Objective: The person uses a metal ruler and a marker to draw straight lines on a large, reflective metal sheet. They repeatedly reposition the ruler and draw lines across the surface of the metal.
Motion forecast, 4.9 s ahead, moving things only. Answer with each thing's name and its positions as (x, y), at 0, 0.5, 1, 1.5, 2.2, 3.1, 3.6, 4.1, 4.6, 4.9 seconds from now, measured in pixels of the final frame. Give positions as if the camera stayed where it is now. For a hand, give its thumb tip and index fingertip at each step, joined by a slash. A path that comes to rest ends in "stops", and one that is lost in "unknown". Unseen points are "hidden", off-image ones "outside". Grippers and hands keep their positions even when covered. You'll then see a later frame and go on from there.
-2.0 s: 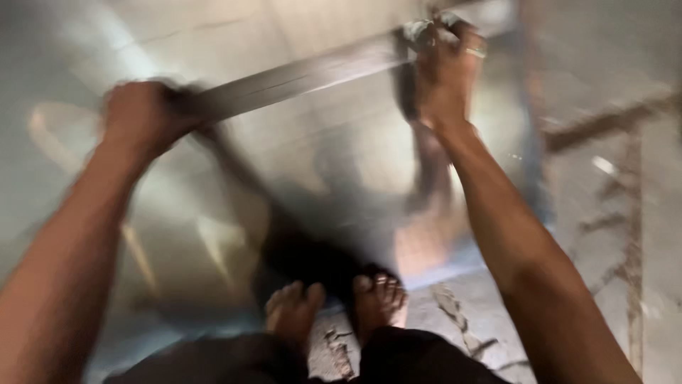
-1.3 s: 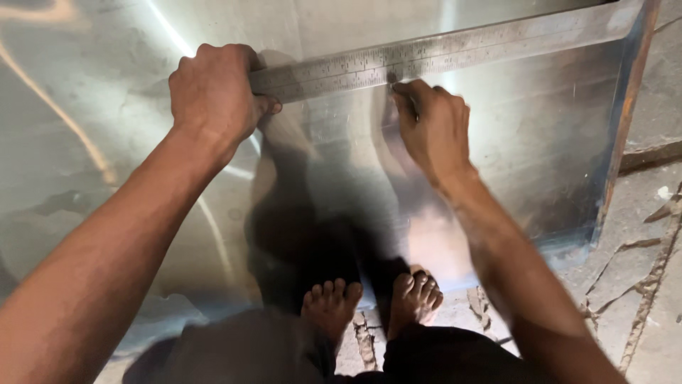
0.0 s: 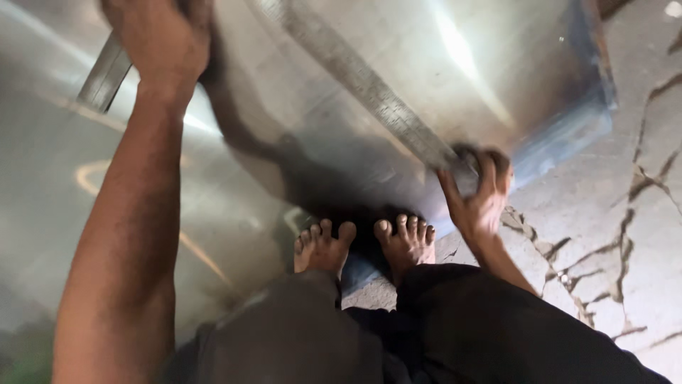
L-shaped metal ruler: (368, 91) (321, 103) (322, 103) (320, 118) (330, 105) (330, 104) (331, 103) (334, 100) (399, 44) (178, 71)
small dark marker: hidden hidden hidden hidden hidden hidden (360, 72) (318, 107) (277, 141) (252, 161)
right hand: (435, 173)/(464, 149) (407, 237)/(431, 226) (406, 240)/(425, 228) (402, 245)/(417, 233) (444, 224)/(451, 208) (315, 74)/(298, 19) (378, 97)/(361, 59) (437, 208)/(421, 192) (410, 119)/(405, 132) (260, 159)/(253, 144)

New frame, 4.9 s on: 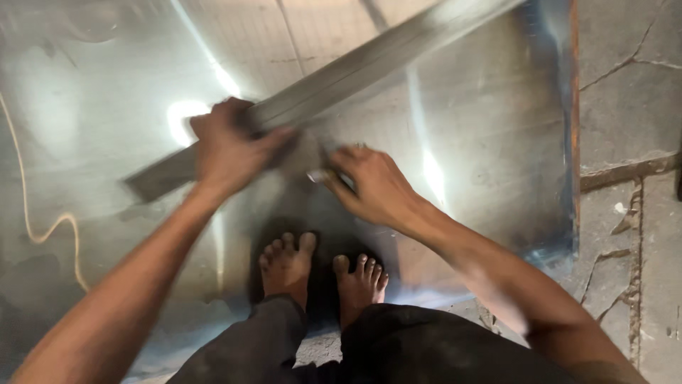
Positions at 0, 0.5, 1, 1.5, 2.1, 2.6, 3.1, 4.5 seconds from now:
L-shaped metal ruler: (320, 91) (263, 110) (266, 114) (241, 107) (268, 110) (271, 109) (264, 199) (300, 233)
small dark marker: (328, 176) (347, 89) (343, 85) (355, 84) (266, 132) hidden hidden (375, 211)
left hand: (289, 136)/(261, 119) (167, 142)/(152, 112) (161, 147)/(147, 120) (192, 135)/(176, 110) (213, 137)/(194, 118) (212, 133)/(203, 120) (211, 222)/(194, 197) (225, 261)/(204, 239)
right hand: (336, 177)/(336, 165) (325, 115)/(346, 80) (324, 115)/(347, 77) (348, 89)/(351, 66) (267, 139)/(264, 128) (276, 190)/(280, 188) (326, 325)/(328, 307) (356, 234)/(375, 208)

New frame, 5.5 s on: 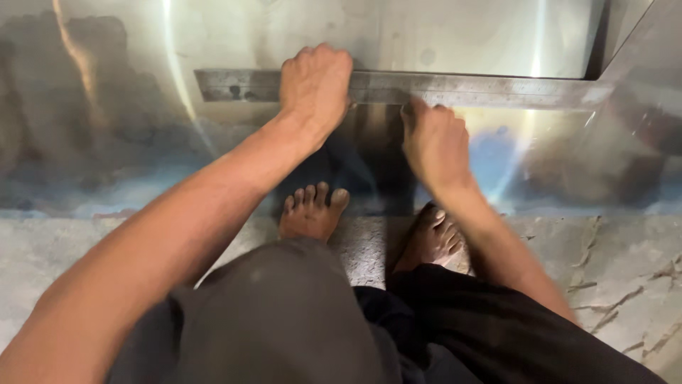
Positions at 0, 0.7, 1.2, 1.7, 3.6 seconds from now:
L-shaped metal ruler: (405, 89) (335, 17) (331, 60) (379, 45) (366, 29)
small dark marker: hidden (430, 98) (472, 176) (496, 183) hidden
left hand: (348, 102)/(335, 81) (333, 138)/(299, 123) outside outside outside
right hand: (398, 134)/(400, 125) (428, 105)/(422, 91) (465, 177)/(489, 166) (483, 193)/(502, 187) (356, 235)/(374, 226)

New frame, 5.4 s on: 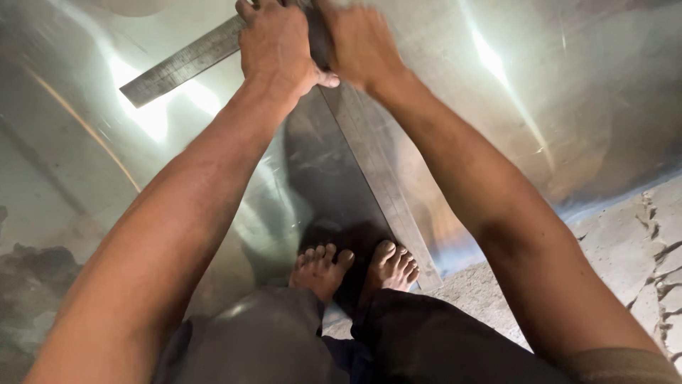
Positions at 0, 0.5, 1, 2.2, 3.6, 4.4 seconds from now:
L-shaped metal ruler: (364, 147) hidden hidden (183, 123) (177, 128) (192, 126)
small dark marker: hidden (432, 229) hidden (273, 56) hidden (284, 101)
right hand: (334, 49)/outside (440, 246)/(437, 219) (453, 155)/(435, 172) (268, 96)/(272, 45) (218, 166)/(227, 161) (290, 111)/(282, 98)

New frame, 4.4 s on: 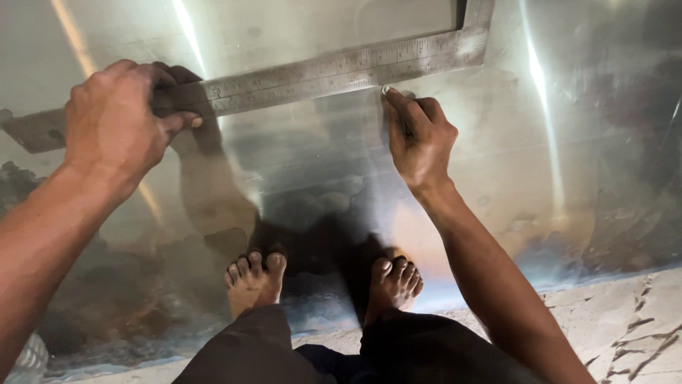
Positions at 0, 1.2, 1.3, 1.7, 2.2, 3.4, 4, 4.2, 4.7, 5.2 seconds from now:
L-shaped metal ruler: (272, 86) (284, 215) (282, 208) (303, 218) (309, 222) (308, 221) (303, 224) (304, 224) (308, 221) (334, 217)
small dark marker: (391, 96) (359, 300) (359, 272) (400, 195) (394, 199) (397, 226) (340, 244) (336, 242) (333, 242) (366, 236)
left hand: (197, 124)/(170, 86) (219, 238)/(206, 214) (214, 234)/(200, 210) (228, 240)/(207, 218) (230, 252)/(215, 221) (247, 250)/(230, 227) (256, 246)/(237, 226) (259, 244)/(239, 222) (262, 238)/(241, 218) (259, 246)/(241, 222)
right hand: (392, 108)/(392, 93) (357, 319)/(369, 293) (364, 287)/(373, 259) (378, 218)/(403, 190) (375, 221)/(398, 193) (398, 230)/(397, 221) (339, 248)/(338, 242) (339, 247)/(337, 241) (334, 245)/(332, 237) (350, 251)/(356, 233)

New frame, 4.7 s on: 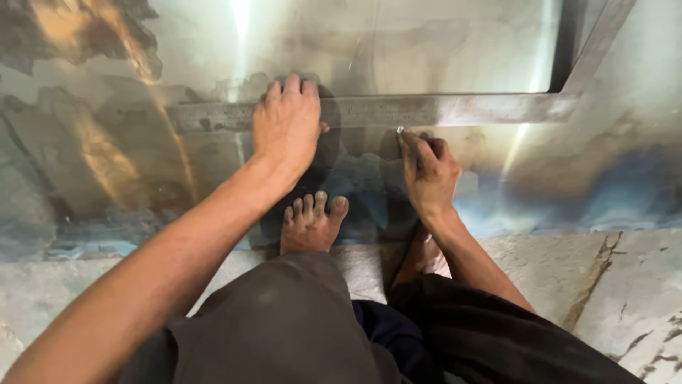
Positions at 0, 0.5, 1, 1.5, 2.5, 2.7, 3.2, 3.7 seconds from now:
L-shaped metal ruler: (378, 111) (405, 113) (363, 2) (368, 63) (364, 60) (368, 61) (366, 73) (361, 75)
small dark marker: (404, 135) (432, 147) (439, 104) (484, 189) hidden hidden hidden hidden
left hand: (323, 127)/(308, 95) (319, 136)/(304, 104) (357, 109)/(315, 98) outside outside outside outside outside
right hand: (402, 141)/(404, 128) (414, 158)/(417, 148) (423, 114)/(431, 95) (476, 187)/(501, 174) (357, 244)/(378, 246) (355, 243)/(379, 245) (356, 251)/(381, 254) (350, 254)/(378, 253)

